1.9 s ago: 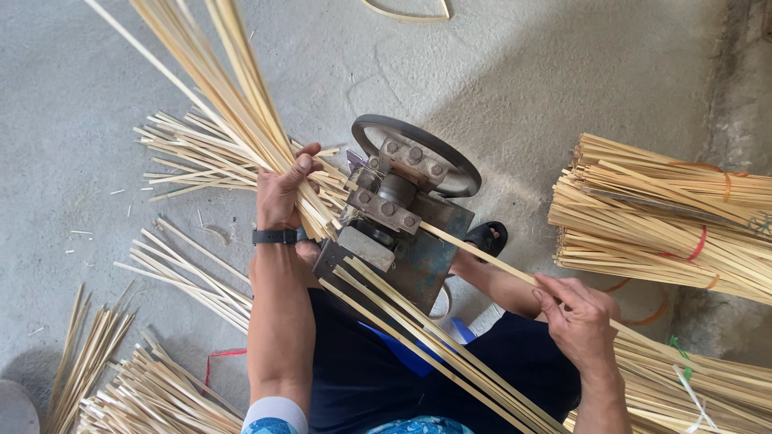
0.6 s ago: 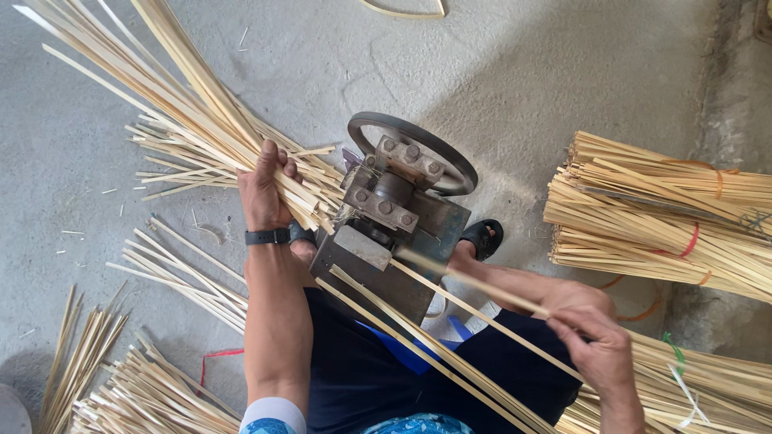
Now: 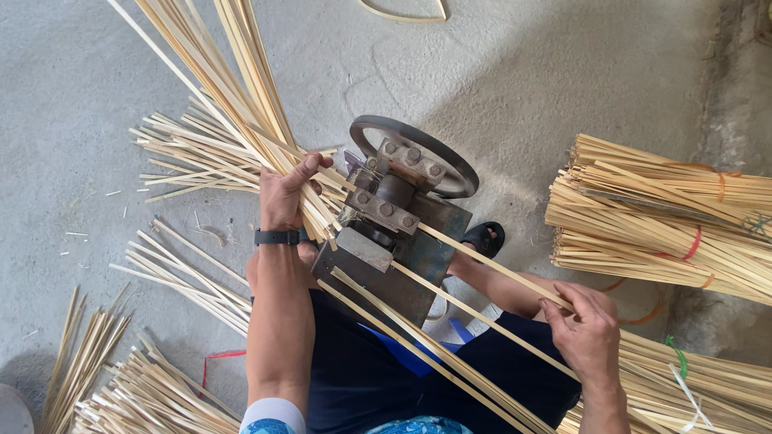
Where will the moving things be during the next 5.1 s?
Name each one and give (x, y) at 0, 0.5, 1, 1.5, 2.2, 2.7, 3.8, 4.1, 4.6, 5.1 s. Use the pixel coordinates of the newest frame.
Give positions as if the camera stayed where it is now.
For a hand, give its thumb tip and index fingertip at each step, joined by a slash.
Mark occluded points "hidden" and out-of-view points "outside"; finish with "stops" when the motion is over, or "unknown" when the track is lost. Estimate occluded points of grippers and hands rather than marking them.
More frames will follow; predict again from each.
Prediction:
bunch of pale split bamboo strips: (241, 102) (234, 98) (208, 100) (239, 96) (206, 98) (243, 104) (216, 98) (230, 98) (240, 92) (218, 110)
thin bamboo strip: (470, 252) (161, 86) hidden hidden hidden hidden hidden hidden hidden hidden
thin bamboo strip: (489, 322) (494, 310) (491, 260) (233, 116) hidden hidden hidden hidden hidden hidden
thin bamboo strip: (440, 350) (440, 350) (440, 350) (440, 350) (511, 271) (463, 248) hidden hidden hidden hidden
thin bamboo strip: hidden hidden hidden hidden (436, 349) (436, 349) (517, 274) (485, 256) (207, 107) hidden
thin bamboo strip: hidden hidden hidden hidden hidden hidden (433, 350) (433, 350) (433, 350) (491, 299)
left hand: (315, 159)/(309, 152) (302, 150)/(304, 151) (288, 148)/(280, 141) (310, 149)/(308, 146) (278, 143)/(277, 145) (310, 156)/(299, 148) (292, 145)/(291, 145) (302, 153)/(292, 141) (311, 152)/(301, 144) (279, 138)/(282, 141)
right hand: (538, 302)/(552, 284) (551, 334)/(550, 328) (545, 292)/(543, 282) (478, 365)/(481, 357) (567, 311)/(572, 301) (529, 302)/(541, 285) (587, 322)/(585, 314) (545, 298)/(543, 286) (471, 365)/(475, 348) (558, 335)/(557, 321)

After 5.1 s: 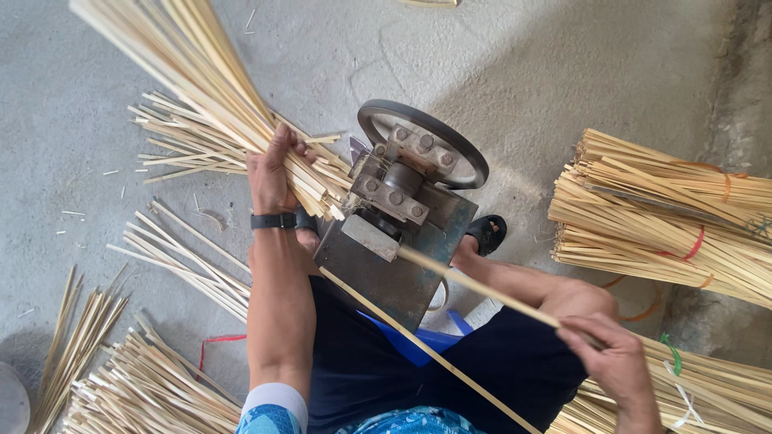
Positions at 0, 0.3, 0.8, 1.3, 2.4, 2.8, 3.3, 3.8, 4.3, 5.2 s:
bunch of pale split bamboo strips: (223, 96) (235, 95) (236, 92) (202, 84) (225, 90) (51, 186) (180, 303) hidden hidden hidden
large bundle of tan bamboo strips: (682, 400) (682, 400) (682, 400) (682, 400) (682, 400) (682, 400) (682, 400) (682, 400) (682, 400) outside
white plastic tie: (688, 401) (688, 401) (688, 401) (688, 401) (688, 401) (688, 401) (688, 401) (688, 401) (688, 401) outside
thin bamboo strip: (495, 294) (484, 253) (270, 125) hidden hidden hidden hidden hidden hidden hidden
thin bamboo strip: (428, 351) (428, 351) (422, 351) (511, 306) hidden hidden hidden hidden hidden hidden
left hand: (285, 127)/(287, 130) (307, 143)/(291, 128) (308, 139)/(305, 135) (272, 127)/(275, 130) (303, 129)/(304, 130) (180, 200)/(173, 201) (222, 298)/(159, 319) (488, 288)/(491, 253) (601, 300)/(602, 275) (556, 270)/(557, 259)
right hand: (558, 331)/(557, 318) (545, 299)/(546, 283) (459, 375)/(463, 360) (569, 337)/(567, 322) (503, 302)/(507, 289) (470, 309)/(469, 295) (480, 307)/(480, 292) (552, 280)/(549, 273) (606, 289)/(613, 341) (685, 373)/(650, 371)

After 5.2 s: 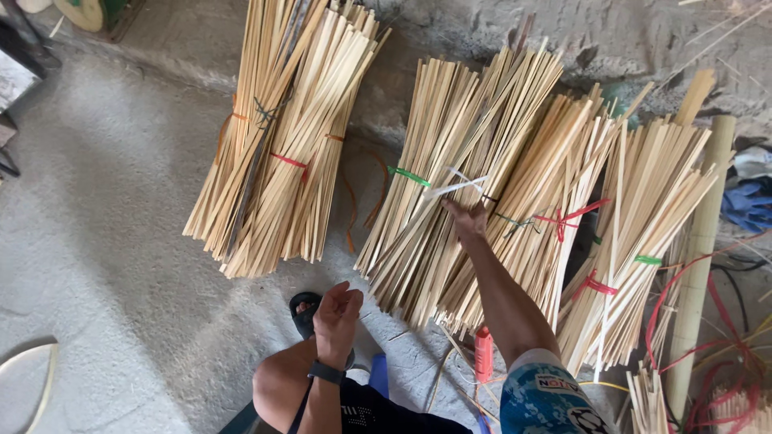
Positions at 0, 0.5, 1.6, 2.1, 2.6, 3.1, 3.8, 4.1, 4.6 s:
large bundle of tan bamboo strips: (464, 187) (506, 212) outside outside outside outside outside stops
white plastic tie: (458, 184) (518, 205) outside outside outside outside outside outside outside
left hand: (357, 296)/(349, 284) (398, 301)/(369, 263) outside outside outside outside outside outside outside
right hand: (458, 182)/(462, 186) (490, 224)/(475, 208) outside outside outside outside outside outside outside

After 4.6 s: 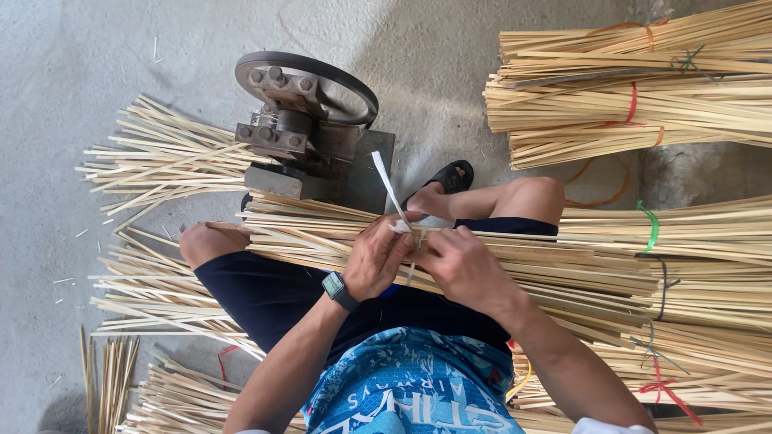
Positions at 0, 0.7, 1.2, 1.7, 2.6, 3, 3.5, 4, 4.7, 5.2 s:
large bundle of tan bamboo strips: (428, 259) (432, 258) (445, 260) (453, 271) (470, 283) (466, 277) stops
white plastic tie: (403, 223) (358, 232) (704, 158) (547, 181) stops
reddish bamboo strip: hidden hidden hidden hidden hidden (480, 212) (446, 187) (356, 170) (81, 126) (143, 100)
left hand: (409, 238)/(412, 224) (397, 255)/(366, 198) (420, 262)/(404, 220) (387, 308)/(375, 305) (373, 291)/(385, 287) (348, 317)/(358, 327) (221, 176)/(229, 175) (216, 133)/(220, 129) (171, 143)/(184, 131) (208, 133)/(219, 134)
right hand: (427, 268)/(418, 261) (433, 290)/(425, 279) (535, 238)/(550, 205) (427, 256)/(429, 197) (452, 226)/(448, 224) (488, 210)/(488, 204) (516, 194)/(515, 191) (485, 189)/(488, 186) (498, 200)/(496, 196) (467, 190)/(467, 179)

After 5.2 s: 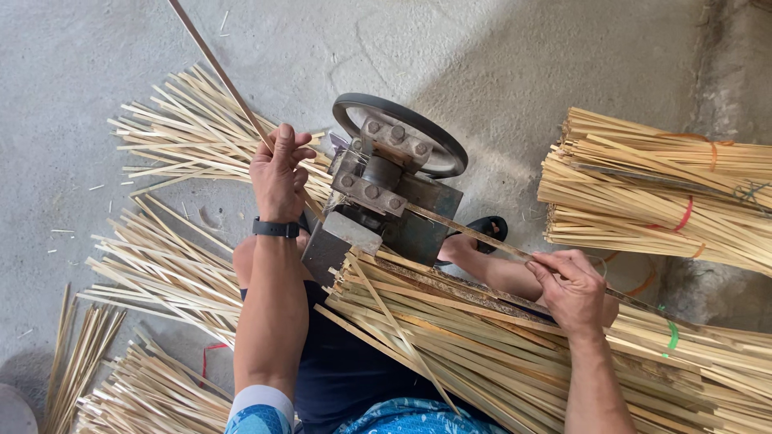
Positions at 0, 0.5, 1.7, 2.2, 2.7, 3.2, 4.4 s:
small bunch of split bamboo strips: hidden hidden (226, 85) (216, 82) (207, 101) (236, 97) (233, 92)
left hand: (282, 131)/(290, 132) (278, 123)/(293, 126) (259, 117)/(279, 124) (247, 118)/(270, 120) (233, 124)/(259, 123) (267, 118)/(288, 124) (263, 117)/(279, 125)
right hand: (531, 263)/(535, 253) (509, 267)/(518, 249) (511, 295)/(519, 268) (532, 291)/(535, 283) (517, 261)/(517, 247) (521, 309)/(522, 296) (523, 306)/(522, 299)

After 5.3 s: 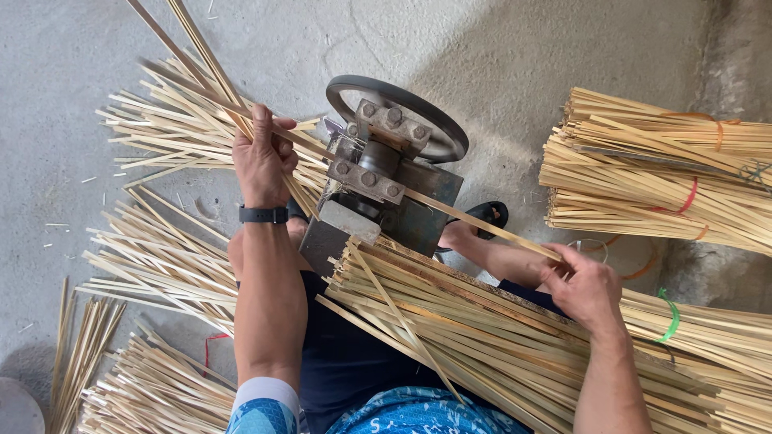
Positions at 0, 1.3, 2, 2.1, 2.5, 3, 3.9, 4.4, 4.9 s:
small bunch of split bamboo strips: (223, 90) (243, 93) (197, 102) (214, 99) (235, 100) (216, 105) (221, 99) (229, 95) (208, 102)
left hand: (256, 109)/(269, 121) (273, 112)/(286, 120) (226, 121)/(248, 128) (245, 120)/(259, 128) (266, 119)/(276, 129) (242, 116)/(252, 124) (266, 121)/(271, 123) (269, 115)/(282, 127) (236, 117)/(253, 121)
right hand: (530, 274)/(537, 256) (522, 306)/(523, 290) (552, 265)/(552, 259) (536, 258)/(536, 251) (525, 291)/(532, 275) (543, 295)/(543, 284) (538, 254)/(538, 251) (518, 302)/(520, 285) (552, 279)/(554, 270)

